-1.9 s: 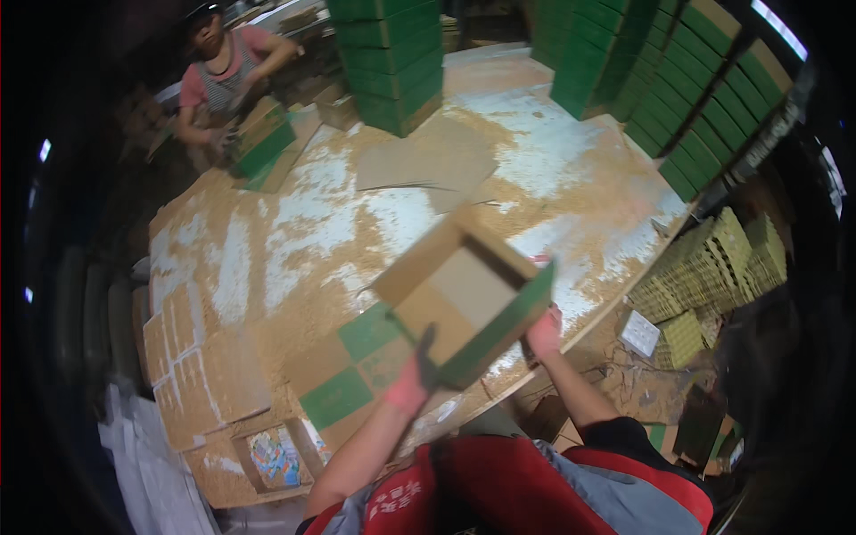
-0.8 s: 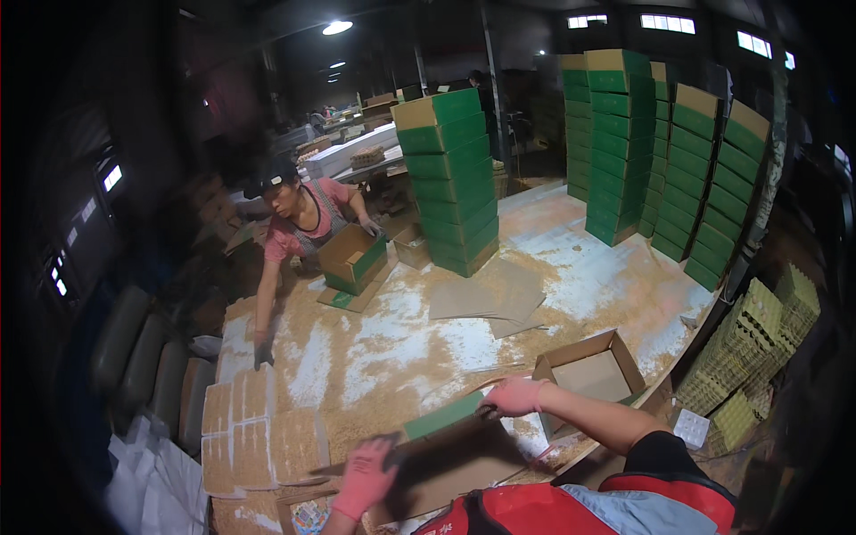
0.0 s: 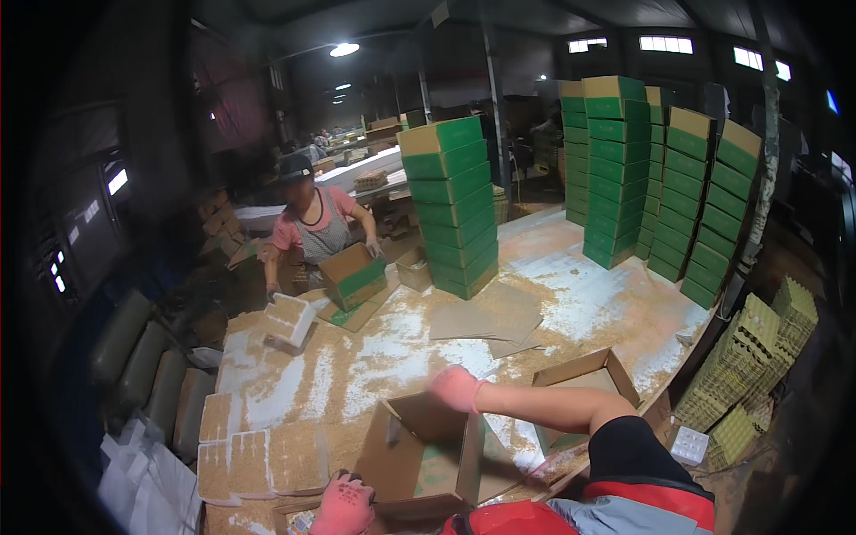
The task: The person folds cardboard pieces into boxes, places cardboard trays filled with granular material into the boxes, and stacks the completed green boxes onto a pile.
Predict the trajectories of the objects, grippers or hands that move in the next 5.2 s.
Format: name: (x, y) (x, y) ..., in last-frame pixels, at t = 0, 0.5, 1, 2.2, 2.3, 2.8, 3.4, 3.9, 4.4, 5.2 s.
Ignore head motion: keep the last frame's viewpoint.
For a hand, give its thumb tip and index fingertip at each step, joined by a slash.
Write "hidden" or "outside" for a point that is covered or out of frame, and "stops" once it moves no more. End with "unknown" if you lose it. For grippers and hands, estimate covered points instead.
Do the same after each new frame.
green cardboard box: (421, 457) (414, 464) (406, 462) (395, 474) (392, 473) (420, 469) (402, 439) (407, 458) (408, 475) (414, 455)
white tray of granules: (297, 457) (297, 457) (297, 457) (297, 457) (297, 457) (306, 392) (395, 443) (413, 464) (414, 481) hidden
brown cardboard sheet: hidden hidden hidden hidden hidden hidden hidden (478, 309) (480, 320) (409, 458)
left hand: (378, 502)/(382, 492) (418, 474)/(421, 451) (396, 480)/(369, 455) (392, 492)/(380, 482) (389, 492)/(377, 480) (375, 490)/(368, 481) (365, 474)/(354, 467) (362, 487)/(353, 483) (363, 506)/(352, 500) (310, 522)/(305, 524)
right hand: (443, 390)/(436, 384) (422, 421)/(418, 397) (460, 435)/(461, 420) (319, 433)/(322, 433) (320, 430)/(317, 431) (346, 369)/(348, 361) (434, 430)/(434, 404) (429, 378)/(429, 370) (486, 347)/(488, 328) (455, 465)/(447, 468)

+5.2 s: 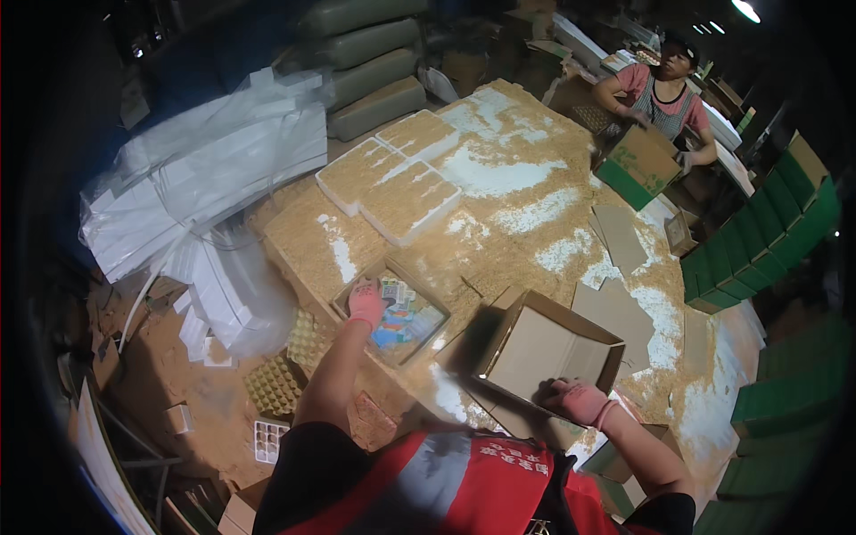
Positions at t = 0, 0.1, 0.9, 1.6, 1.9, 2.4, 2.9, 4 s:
green cardboard box: (548, 358) (546, 352) (538, 352) (660, 460) (668, 474) (663, 483) stops
green cardboard box: (515, 417) (515, 417) (515, 417) (515, 417) (515, 417) (515, 417) (506, 363) (539, 355)
brown cardboard sheet: (546, 358) (538, 353) (529, 351) (683, 458) (675, 485) (667, 493) stops
small colorful packet: hidden hidden hidden hidden hidden (535, 378) (613, 359) (613, 359)
left hand: (391, 294)/(383, 289) (379, 295)/(370, 287) (493, 345)/(496, 330) (657, 442)/(655, 458) (653, 453)/(646, 464) (578, 371)/(576, 358) (456, 355)/(440, 330) (547, 391)/(573, 393)
right hand: (560, 405)/(550, 396) (563, 400)/(555, 384) (563, 375)/(566, 371) (622, 494)/(621, 490) (648, 521)/(657, 522) (639, 466)/(654, 463) (556, 414)/(585, 420) (599, 370)/(623, 323)

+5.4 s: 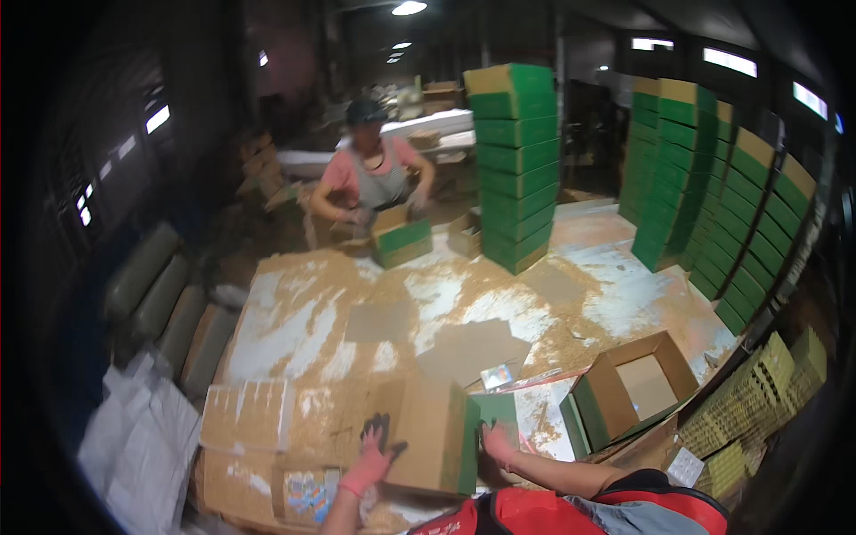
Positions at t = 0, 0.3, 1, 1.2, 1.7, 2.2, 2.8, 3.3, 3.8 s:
green cardboard box: (431, 436) (402, 430) (392, 421) (379, 420) (408, 437) (377, 440) (420, 430) (417, 440) (411, 436)
white tray of granules: (265, 415) (265, 415) (273, 414) (272, 431) (291, 392) (436, 444) (421, 440) (420, 448) (387, 469)
brown cardboard sheet: (468, 352) (468, 352) (468, 352) (468, 352) (468, 352) (468, 352) (468, 352) (459, 361) (422, 418)
left hand: (400, 448)/(380, 417) (396, 475)/(397, 464) (384, 453)/(393, 438) (398, 456)/(394, 442) (384, 455)/(369, 442) (369, 438)/(374, 430) (370, 452)/(356, 439) (362, 468)/(352, 454) (361, 450)/(354, 440)
right hand: (480, 426)/(487, 420) (437, 452)/(409, 442) (288, 432)/(303, 432) (291, 440)/(293, 444) (332, 383)/(327, 382) (469, 403)/(454, 398) (448, 428)/(442, 422) (476, 384)/(463, 359) (425, 455)/(415, 450)

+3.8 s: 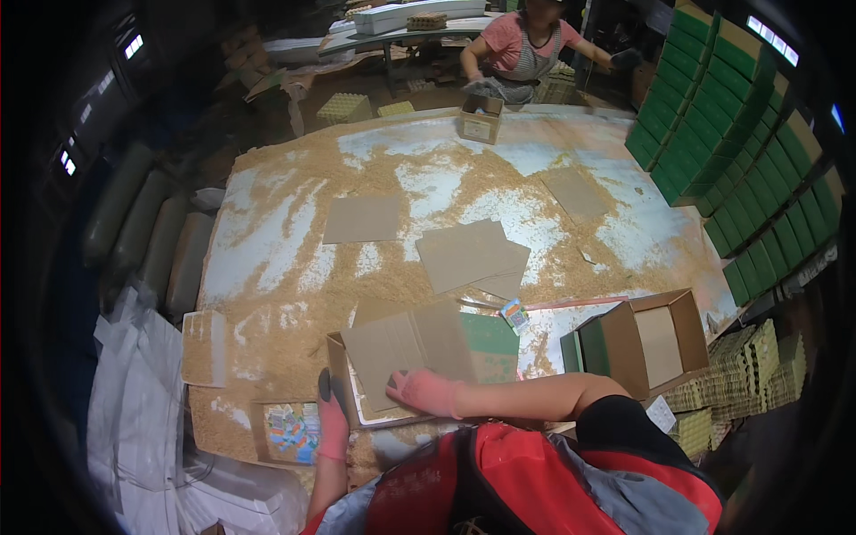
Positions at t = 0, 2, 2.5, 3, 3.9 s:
green cardboard box: (395, 374) (650, 333) (669, 332) stops
green cardboard box: (488, 350) (488, 350) (488, 350) (425, 352) (431, 329)
brown cardboard sheet: (408, 352) hidden (690, 336) stops
left hand: (340, 386)/(332, 373) (603, 348)/(623, 350) (554, 352)/(530, 325) (359, 387)/(339, 387) (441, 419)/(450, 408)
right hand: (410, 395)/(399, 388) (666, 354)/(670, 342) (578, 449)/(587, 427) (493, 421)/(500, 374) (431, 323)/(422, 267)

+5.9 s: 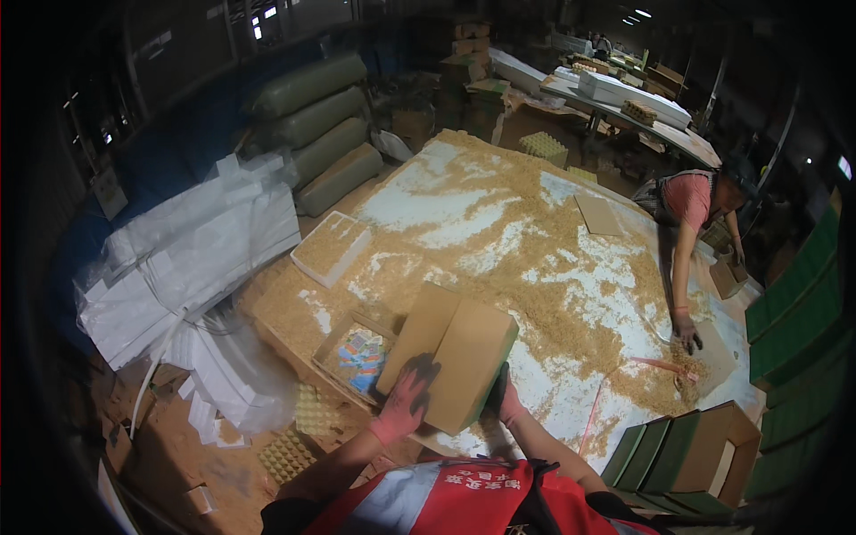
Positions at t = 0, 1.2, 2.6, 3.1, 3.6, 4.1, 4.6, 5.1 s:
green cardboard box: (448, 357) hidden (484, 363) (507, 390) (526, 388) (522, 391) (495, 393) (509, 388)
white tray of granules: (332, 247) (343, 242) (532, 398) (502, 386) (522, 373) (523, 384) (503, 380) (503, 364)
brown cardboard sheet: hidden hidden hidden hidden (667, 186) (667, 186) (558, 232) (518, 270)
left hand: (432, 403)/(434, 372) (475, 399)/(473, 377) (473, 345)/(487, 349) (450, 355)/(443, 344) (475, 357)/(466, 342) (464, 356)/(460, 346) (444, 371)/(438, 372) (457, 368)/(449, 348)
right hand: (509, 368)/(500, 366) (347, 266)/(349, 271) (588, 374)/(577, 370) (546, 377)/(545, 359) (564, 403)/(559, 390) (530, 395)/(526, 376) (573, 256)/(580, 264) (533, 283)/(533, 262)

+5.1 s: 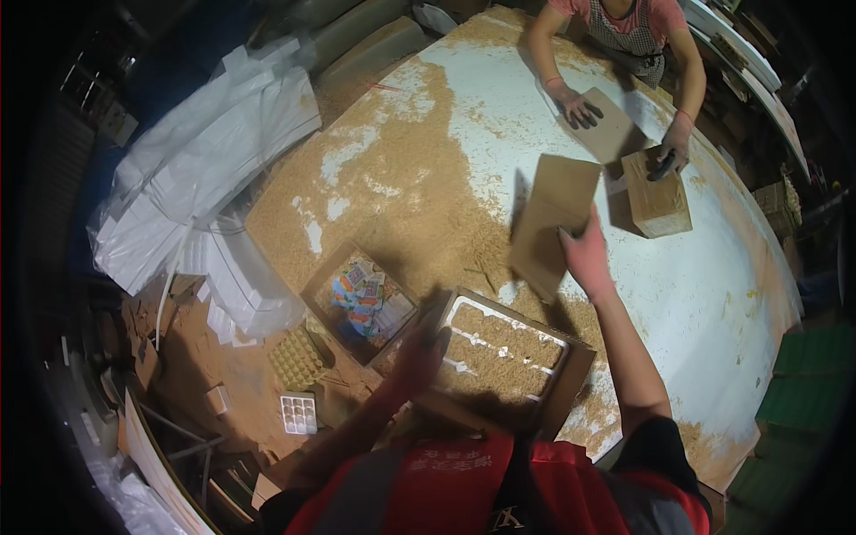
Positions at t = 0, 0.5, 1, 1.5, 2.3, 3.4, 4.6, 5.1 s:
green cardboard box: (671, 527) (671, 527) (671, 527) (671, 527) outside hidden (757, 492) hidden
green cardboard box: (506, 368) (518, 373) (519, 378) (504, 364) (651, 467) outside (767, 496) hidden
brown cardboard sheet: (554, 225) (500, 385) (504, 378) (496, 355) hidden (687, 527) hidden hidden
small colorful packet: hidden hidden (365, 262) (473, 386) hidden (655, 524) hidden hidden
small carton of colorful packets: (362, 304) (362, 304) (362, 304) (362, 304) (362, 304) (362, 304) (362, 304) (370, 287)
left hand: (446, 334)/(441, 305) (401, 302)/(392, 287) (374, 286)/(368, 277) (454, 348)/(456, 318) (607, 436)/(609, 442) (646, 444)/(642, 445) (632, 452)/(633, 439) (384, 348)/(380, 324)
right hand: (573, 233)/(580, 203) (500, 427)/(496, 394) (610, 399)/(617, 384) (537, 376)/(557, 359) outside outside unknown

